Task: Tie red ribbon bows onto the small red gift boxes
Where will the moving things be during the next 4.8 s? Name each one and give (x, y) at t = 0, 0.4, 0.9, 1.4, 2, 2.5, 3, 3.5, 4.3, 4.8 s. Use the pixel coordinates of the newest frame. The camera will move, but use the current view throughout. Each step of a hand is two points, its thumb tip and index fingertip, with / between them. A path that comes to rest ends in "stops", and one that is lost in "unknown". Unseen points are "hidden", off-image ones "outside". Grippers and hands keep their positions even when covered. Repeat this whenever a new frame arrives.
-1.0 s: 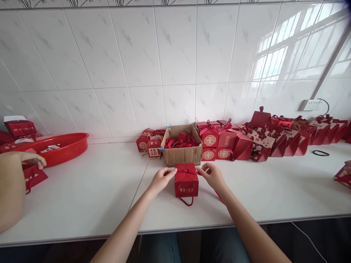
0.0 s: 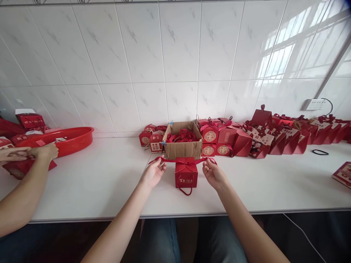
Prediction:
red satin ribbon: (186, 162) (186, 161) (186, 157) (186, 147) (186, 146) (187, 162) stops
left hand: (161, 159)/(163, 156) (160, 147)/(157, 150) (177, 125)/(180, 128) (187, 123)/(187, 129) (188, 123)/(190, 127) (181, 163)/(176, 158) (180, 159)/(175, 162) (178, 160)/(177, 165) (173, 164)/(175, 168) (172, 149)/(170, 156)
right hand: (205, 158)/(209, 159) (212, 148)/(215, 149) (198, 123)/(198, 128) (191, 124)/(189, 127) (190, 123)/(190, 127) (197, 148)/(199, 145) (184, 170)/(183, 164) (184, 171)/(183, 163) (199, 159)/(207, 167) (214, 149)/(212, 155)

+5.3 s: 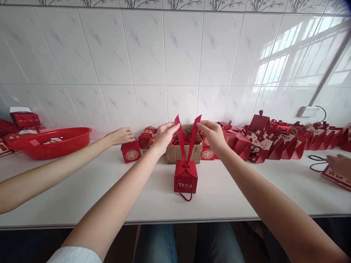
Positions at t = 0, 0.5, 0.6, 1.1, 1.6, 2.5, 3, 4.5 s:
red satin ribbon: (186, 158) (188, 148) (188, 148) (187, 167) (186, 167) (186, 168) (187, 167) (195, 168)
left hand: (181, 124)/(183, 128) (190, 122)/(193, 125) (188, 121)/(191, 126) (168, 162)/(169, 162) (184, 163)/(176, 167) (175, 166)/(171, 170) (177, 162)/(178, 159) (192, 164)/(194, 165)
right hand: (198, 124)/(197, 127) (193, 122)/(191, 125) (192, 122)/(191, 125) (211, 156)/(212, 157) (192, 164)/(198, 171) (196, 169)/(203, 174) (199, 166)/(202, 169) (198, 166)/(200, 168)

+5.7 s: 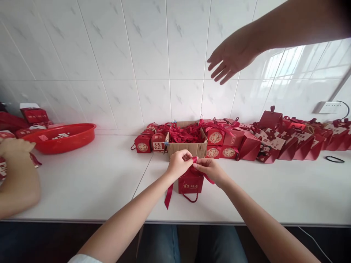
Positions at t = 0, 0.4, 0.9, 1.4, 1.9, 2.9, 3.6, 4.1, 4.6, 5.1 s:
left hand: (196, 158)/(192, 161) (187, 166)/(183, 158) (186, 161)/(179, 166) (182, 157)/(180, 164) (182, 160)/(187, 164) (186, 158)/(184, 157) (191, 154)/(197, 155) (191, 151)/(187, 154) (190, 164)/(189, 163) (189, 166)/(189, 165)
right hand: (193, 165)/(190, 165) (193, 164)/(191, 167) (193, 162)/(194, 167) (193, 162)/(193, 167) (194, 162)/(191, 164) (191, 164)/(188, 167) (192, 167)/(189, 169) (190, 164)/(190, 170) (191, 162)/(199, 163) (191, 164)/(187, 164)

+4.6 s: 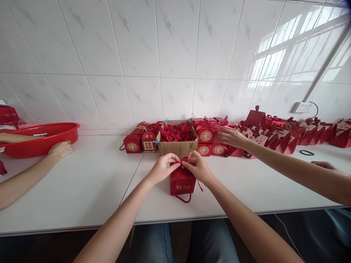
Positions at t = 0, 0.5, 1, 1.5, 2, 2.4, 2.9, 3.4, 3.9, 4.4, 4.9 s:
small red gift box with cord handle: (183, 183) (183, 183) (183, 183) (181, 182) (178, 186) stops
red satin ribbon: (182, 164) (181, 163) (182, 165) (182, 166) (182, 168) (183, 172) (184, 172) (179, 174) (175, 174) (177, 177) (176, 177)
left hand: (181, 164)/(180, 163) (180, 165)/(180, 165) (179, 164)/(182, 165) (180, 163)/(182, 163) (179, 168)/(181, 168) (178, 170)/(180, 172) (178, 169)/(181, 173) (176, 169)/(178, 172) (173, 167)/(176, 170) (173, 175)/(174, 173) (173, 168)/(177, 166)
right hand: (182, 162)/(190, 161) (182, 163)/(179, 163) (183, 165)/(181, 166) (180, 165)/(182, 173) (182, 166)/(181, 171) (189, 170)/(188, 170) (189, 169)/(191, 172) (184, 170)/(180, 164) (187, 173)/(175, 178) (184, 178)/(176, 182) (183, 181)/(174, 182)

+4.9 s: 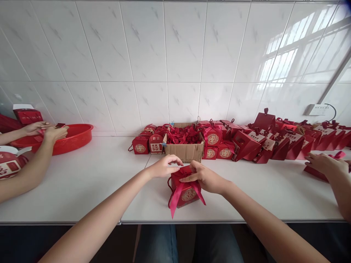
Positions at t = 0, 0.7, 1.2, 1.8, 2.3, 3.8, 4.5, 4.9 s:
left hand: (179, 169)/(183, 167) (184, 171)/(189, 169) (183, 172)/(185, 157) (182, 172)/(189, 166) (183, 178)/(194, 164) (182, 173)/(191, 167) (184, 173)/(188, 166) (186, 174)/(189, 169)

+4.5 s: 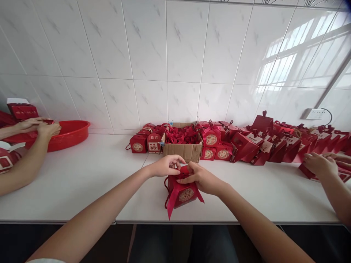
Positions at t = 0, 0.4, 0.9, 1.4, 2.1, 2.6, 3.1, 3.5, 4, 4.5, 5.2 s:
red satin ribbon: (181, 178) (181, 178) (182, 177) (182, 176) (184, 173) (184, 173) (186, 173) (186, 174) (185, 172) (188, 173) (191, 175)
left hand: (182, 173)/(186, 166) (183, 174)/(186, 168) (182, 174)/(182, 169) (182, 174)/(181, 169) (183, 171)/(182, 172) (188, 171)/(183, 175) (189, 172)/(185, 174) (189, 174)/(184, 176) (187, 162)/(187, 171) (192, 173)/(189, 174) (194, 177)/(189, 178)
right hand: (185, 183)/(177, 182) (186, 181)/(177, 183) (187, 179)/(179, 183) (187, 180)/(179, 183) (189, 168)/(192, 173) (189, 166)/(194, 172) (189, 165)/(193, 168) (192, 163)/(196, 166) (190, 163)/(195, 172) (188, 163)/(190, 167) (192, 162)/(194, 169)

